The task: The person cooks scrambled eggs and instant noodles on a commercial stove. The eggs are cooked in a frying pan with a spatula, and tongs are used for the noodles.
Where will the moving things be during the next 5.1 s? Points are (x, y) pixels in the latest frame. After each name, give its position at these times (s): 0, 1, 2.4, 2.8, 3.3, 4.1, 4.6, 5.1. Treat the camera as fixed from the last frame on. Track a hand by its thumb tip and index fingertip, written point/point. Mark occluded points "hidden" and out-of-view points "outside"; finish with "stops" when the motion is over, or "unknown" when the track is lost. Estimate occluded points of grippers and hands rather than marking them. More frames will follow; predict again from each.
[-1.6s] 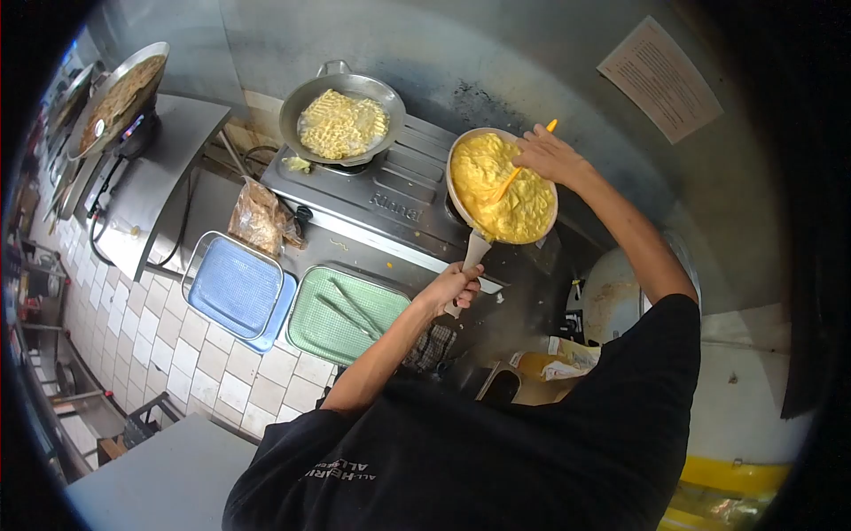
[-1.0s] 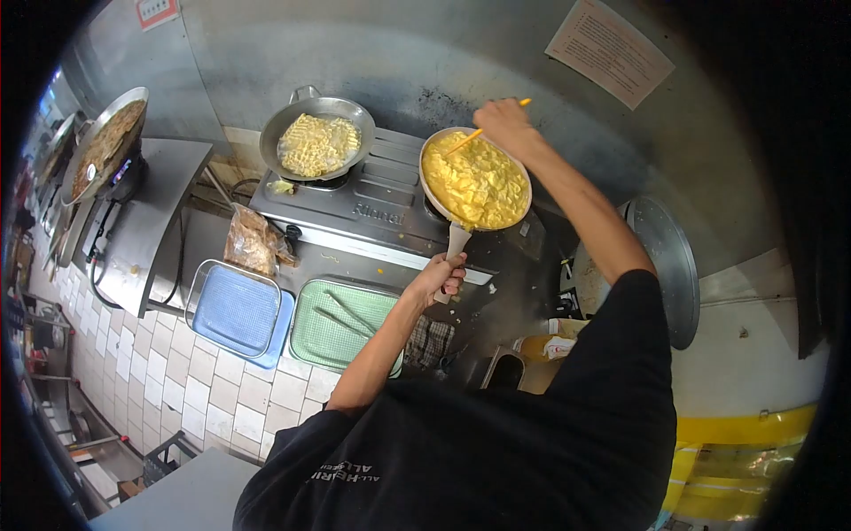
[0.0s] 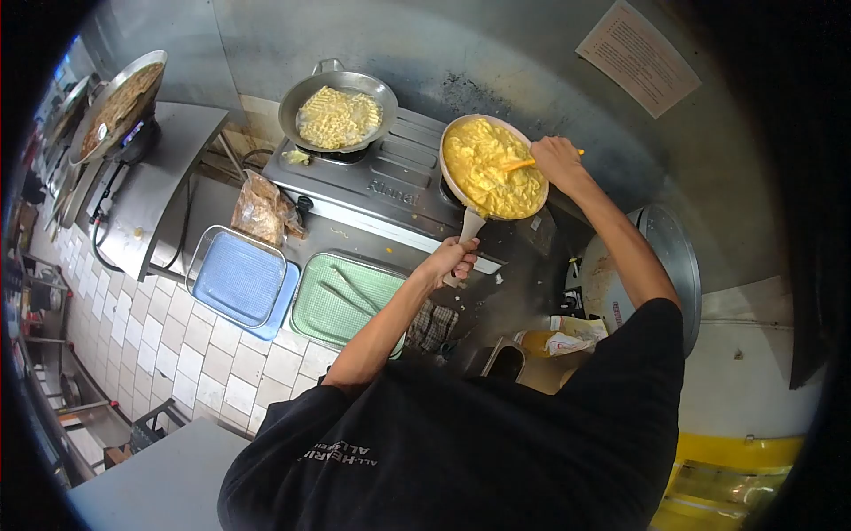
beige frying pan of scrambled eggs: (493, 170) (494, 170) (495, 169) (497, 169) (498, 174) (465, 152) stops
orange spatula: (524, 163) (518, 158) (520, 156) (525, 168) (523, 218) (503, 211) stops
metal tongs: (351, 292) (351, 292) (351, 292) (351, 292) (351, 292) (347, 292) (348, 119) (338, 101)
left hand: (477, 242)/(473, 246) (477, 241)/(474, 244) (478, 242)/(472, 246) (477, 242)/(472, 247) (460, 239)/(468, 256) (292, 266)/(297, 269) (283, 244)/(287, 248) (268, 282)/(272, 289)
right hand: (540, 155)/(542, 155) (538, 163)/(542, 165) (537, 161)/(541, 162) (550, 168)/(552, 166) (530, 231)/(534, 212) (362, 314)/(371, 302) (369, 127)/(378, 117) (356, 103)/(360, 95)

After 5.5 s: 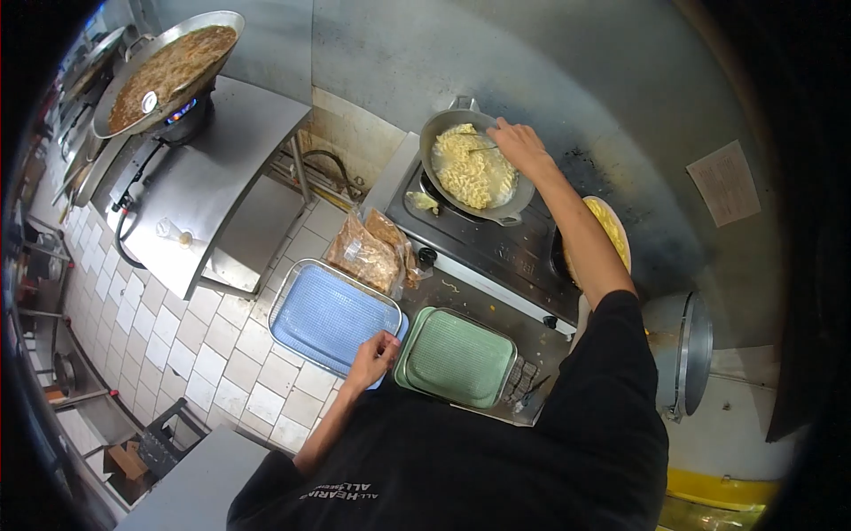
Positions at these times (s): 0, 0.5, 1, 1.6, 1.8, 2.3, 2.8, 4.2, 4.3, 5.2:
metal tongs: (485, 143) (514, 168) (528, 179) (483, 172) (494, 166) (536, 134) (512, 151) (523, 163) (508, 164) (517, 172)
left hand: (397, 342)/(396, 347) (384, 341)/(384, 348) (385, 346)/(384, 353) (381, 345)/(380, 350) (380, 346)/(380, 351) (379, 343)/(379, 348) stops
right hand: (504, 144)/(495, 131) (541, 169)/(530, 162) (540, 174)/(549, 187) (491, 174)/(500, 176) (510, 169)/(513, 170) (552, 149)/(556, 146) (538, 149)/(530, 141) (550, 163)/(536, 158) (540, 165)/(527, 160) (548, 176)/(538, 160)

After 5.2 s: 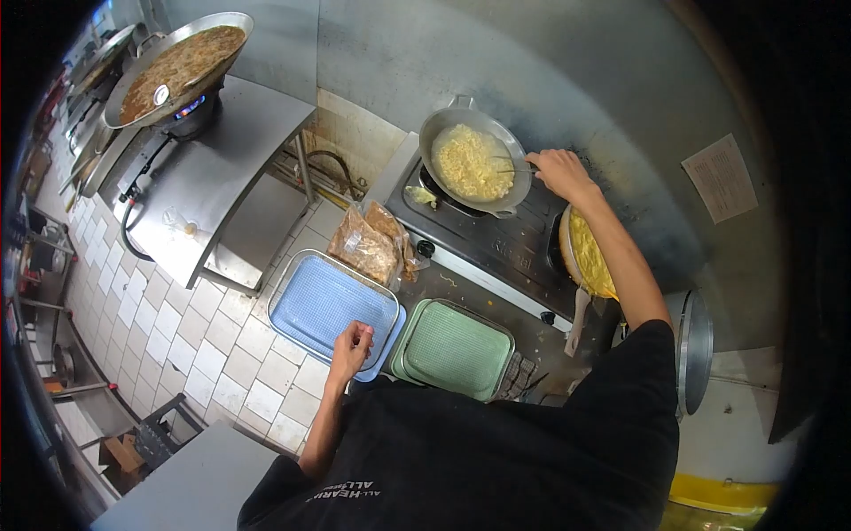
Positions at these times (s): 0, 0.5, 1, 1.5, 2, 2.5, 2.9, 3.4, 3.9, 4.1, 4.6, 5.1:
beige frying pan of scrambled eggs: (588, 250) (588, 250) (588, 250) (588, 250) (588, 250) (588, 250) (588, 250) (588, 250) (658, 302) (659, 304) stops
orange spatula: (614, 296) (614, 296) (614, 296) (614, 296) (614, 296) (614, 296) (614, 296) (614, 296) (649, 309) (651, 301) (621, 274) (632, 275)
metal tongs: (511, 163) (470, 164) (502, 177) (488, 157) (506, 161) (529, 163) (512, 317) (497, 357) stops
left hand: (370, 328)/(370, 336) (373, 330)/(373, 337) (362, 330)/(363, 338) (370, 332)/(370, 339) (363, 335)/(364, 343) (359, 337)/(360, 345) (396, 342)/(393, 348) (504, 353)/(496, 357) (589, 318)/(581, 323) stops
right hand: (541, 169)/(531, 154) (488, 169)/(486, 161) (527, 179)/(523, 171) (503, 169)/(501, 158) (526, 167)/(519, 160) (545, 178)/(547, 164) (525, 340)/(527, 327) (613, 340)/(616, 341) (648, 300)/(648, 297) (655, 292)/(651, 289) (618, 273)/(616, 270) (635, 269)/(634, 267)

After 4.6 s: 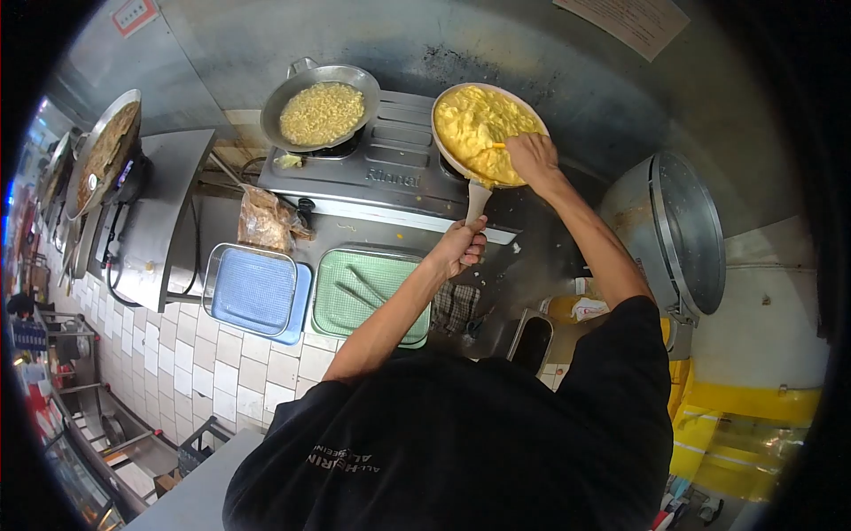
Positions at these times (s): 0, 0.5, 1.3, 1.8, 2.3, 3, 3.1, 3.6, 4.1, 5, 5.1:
orange spatula: (501, 145) (525, 143) (534, 129) (544, 143) (542, 128) (509, 117) (500, 126) (501, 114) (482, 125) (512, 125) (518, 123)
right hand: (519, 149)/(518, 149) (546, 138)/(548, 138) (553, 129)/(553, 126) (574, 133)/(571, 128) (556, 124)/(556, 121) (535, 112)/(533, 113) (527, 122)/(526, 122) (528, 99)/(533, 93) (498, 113)/(501, 116) (536, 116)/(538, 115) (549, 112)/(547, 111)

